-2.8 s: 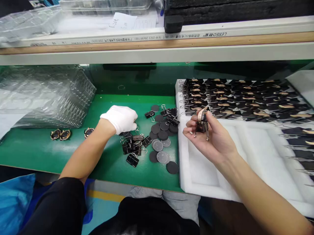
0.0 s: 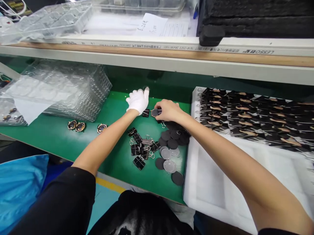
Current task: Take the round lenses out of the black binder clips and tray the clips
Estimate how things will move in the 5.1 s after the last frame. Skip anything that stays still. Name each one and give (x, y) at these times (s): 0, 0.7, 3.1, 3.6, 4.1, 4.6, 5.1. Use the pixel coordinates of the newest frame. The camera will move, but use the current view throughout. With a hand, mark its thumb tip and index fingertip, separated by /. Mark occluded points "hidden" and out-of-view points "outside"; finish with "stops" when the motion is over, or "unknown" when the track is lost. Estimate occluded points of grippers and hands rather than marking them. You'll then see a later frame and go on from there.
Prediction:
rose-gold watch case: (156, 113) (152, 114) outside outside stops
rose-gold watch case: (102, 129) (102, 129) (102, 129) (102, 129) (97, 133) (148, 128) (185, 134)
dark round disc: (218, 140) (218, 140) (218, 140) (218, 140) (218, 146) (180, 147) (188, 134)
black binder clip: hidden (157, 112) outside hidden hidden hidden hidden
black binder clip: (146, 113) (147, 114) outside outside stops
right hand: (170, 118)/(167, 112) (166, 119)/(163, 112) outside (246, 180)/(230, 167) (228, 148)/(218, 137) (198, 155)/(196, 137) (202, 141)/(200, 132)

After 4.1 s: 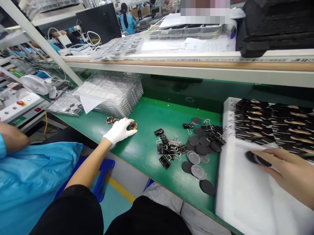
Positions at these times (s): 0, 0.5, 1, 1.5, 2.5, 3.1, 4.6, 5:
rose-gold watch case: (132, 126) (181, 125) (224, 131) (265, 129) (242, 145) (257, 136) (239, 140) (242, 140)
dark round disc: (256, 158) (216, 141) (223, 132) (257, 129) (236, 146) (249, 137) (235, 142) (239, 141)
black binder clip: (188, 126) (188, 126) (187, 123) (186, 120) (211, 135) (218, 136) (221, 152) (232, 152)
left hand: (148, 131)/(146, 122) (194, 133)/(191, 122) (237, 147)/(239, 133) (218, 121)/(204, 117) (232, 150)/(207, 138) (235, 143)/(212, 141) (232, 138)/(209, 135) (229, 132)/(207, 131)
right hand: (271, 163)/(256, 148) (238, 150)/(234, 136) (242, 139)/(237, 133) (277, 131)/(269, 130) (246, 155)/(242, 147) (267, 142)/(258, 137) (247, 146)/(234, 141) (249, 145)/(244, 147)

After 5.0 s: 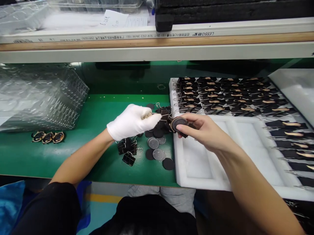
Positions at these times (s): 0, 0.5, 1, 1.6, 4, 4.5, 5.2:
rose-gold watch case: (58, 137) (58, 137) (58, 137) (58, 137) (58, 137) (88, 152) (100, 145)
rose-gold watch case: (48, 138) (48, 138) (48, 138) (48, 138) (48, 138) (78, 150) hidden
black binder clip: (183, 133) (193, 125) (192, 122) (187, 125) hidden hidden hidden
black binder clip: (165, 116) (174, 126) (170, 123) (169, 124) hidden hidden hidden
left hand: (171, 118)/(153, 123) (178, 127)/(161, 135) (175, 112)/(172, 134) (185, 132)/(179, 130) (48, 137)/(46, 135) (103, 146)/(93, 132) (121, 147)/(116, 138)
right hand: (186, 125)/(185, 127) (189, 134)/(191, 128) (189, 127)/(190, 125) (189, 137)/(185, 125) unknown

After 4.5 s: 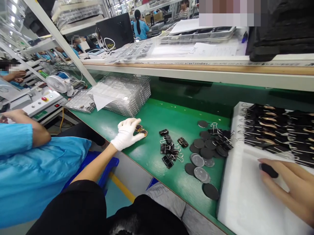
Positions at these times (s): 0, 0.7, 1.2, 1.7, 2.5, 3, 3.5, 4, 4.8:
rose-gold watch case: (143, 133) (152, 131) (164, 117) (221, 129) (270, 128) (243, 139) (230, 153) (236, 146) (194, 112)
rose-gold watch case: (138, 129) hidden hidden (147, 122) stops
dark round disc: hidden (259, 165) (237, 153) (252, 144) (278, 128) (254, 141) (237, 153) (242, 146) (195, 111)
black binder clip: hidden hidden hidden hidden hidden (230, 132) (222, 140) (198, 106) (179, 116)
left hand: (153, 133)/(151, 121) (165, 140)/(164, 132) (182, 123)/(182, 123) (259, 133)/(260, 136) (242, 142)/(237, 137) (257, 133)/(242, 136) (232, 154)/(213, 142) (209, 110)/(193, 117) (195, 99)/(189, 102)

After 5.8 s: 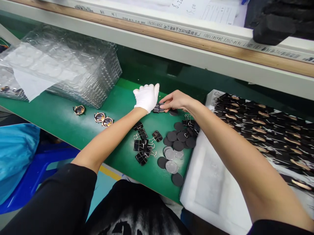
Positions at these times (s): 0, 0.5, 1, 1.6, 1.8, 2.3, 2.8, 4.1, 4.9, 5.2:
rose-gold watch case: (162, 107) (162, 109) (173, 93) (166, 99) (163, 100) (161, 102) (156, 104) (199, 146) outside outside
dark round disc: (162, 106) (162, 108) (173, 91) (167, 96) (163, 99) (160, 102) (155, 103) hidden hidden hidden
black binder clip: (156, 109) (156, 109) (173, 86) (172, 95) (170, 103) (168, 101) (162, 102) hidden hidden hidden
black binder clip: (157, 136) (157, 136) (151, 119) (146, 102) (146, 102) (146, 102) (148, 103) (179, 124) (291, 172) (285, 170)
left hand: (169, 88)/(166, 88) (169, 89)/(168, 88) (177, 133)/(164, 129) (165, 94)/(157, 97) (167, 78)/(162, 84) (157, 81)/(156, 82) (159, 82)/(158, 83) (198, 107)/(183, 121) (171, 125)/(188, 122) (169, 125)/(187, 122)
right hand: (170, 111)/(171, 105) (169, 113)/(173, 106) (181, 97)/(186, 92) (181, 99)/(187, 95) (178, 99)/(184, 98) (173, 110)/(173, 101) (167, 110)/(168, 104) (196, 128)/(192, 125) outside/(311, 186) outside/(309, 187)

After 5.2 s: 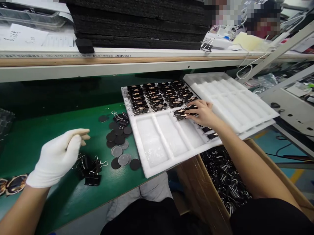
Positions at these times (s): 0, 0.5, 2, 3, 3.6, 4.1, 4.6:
rose-gold watch case: (186, 114) (188, 117) hidden (189, 122) stops
rose-gold watch case: (16, 184) (16, 184) outside (118, 132) (127, 135) (120, 147) (126, 137)
dark round disc: hidden hidden (132, 140) (119, 134) (127, 135) (120, 148) (126, 138)
black binder clip: (180, 116) (183, 120) hidden (183, 124) stops
black binder clip: hidden hidden (59, 170) (59, 170) (83, 159) (103, 150) (118, 136)
left hand: (93, 141)/(103, 129) (96, 142)/(107, 133) (47, 190)/(37, 180) (128, 130)/(133, 121) (103, 149)/(81, 164) (109, 138)/(103, 154) (131, 138)/(111, 147)
right hand: (199, 115)/(196, 116) (202, 116)/(198, 117) (143, 134)/(146, 137) (133, 131)/(140, 124) (137, 131)/(136, 130) (132, 141)/(129, 141) (138, 132)/(135, 132)

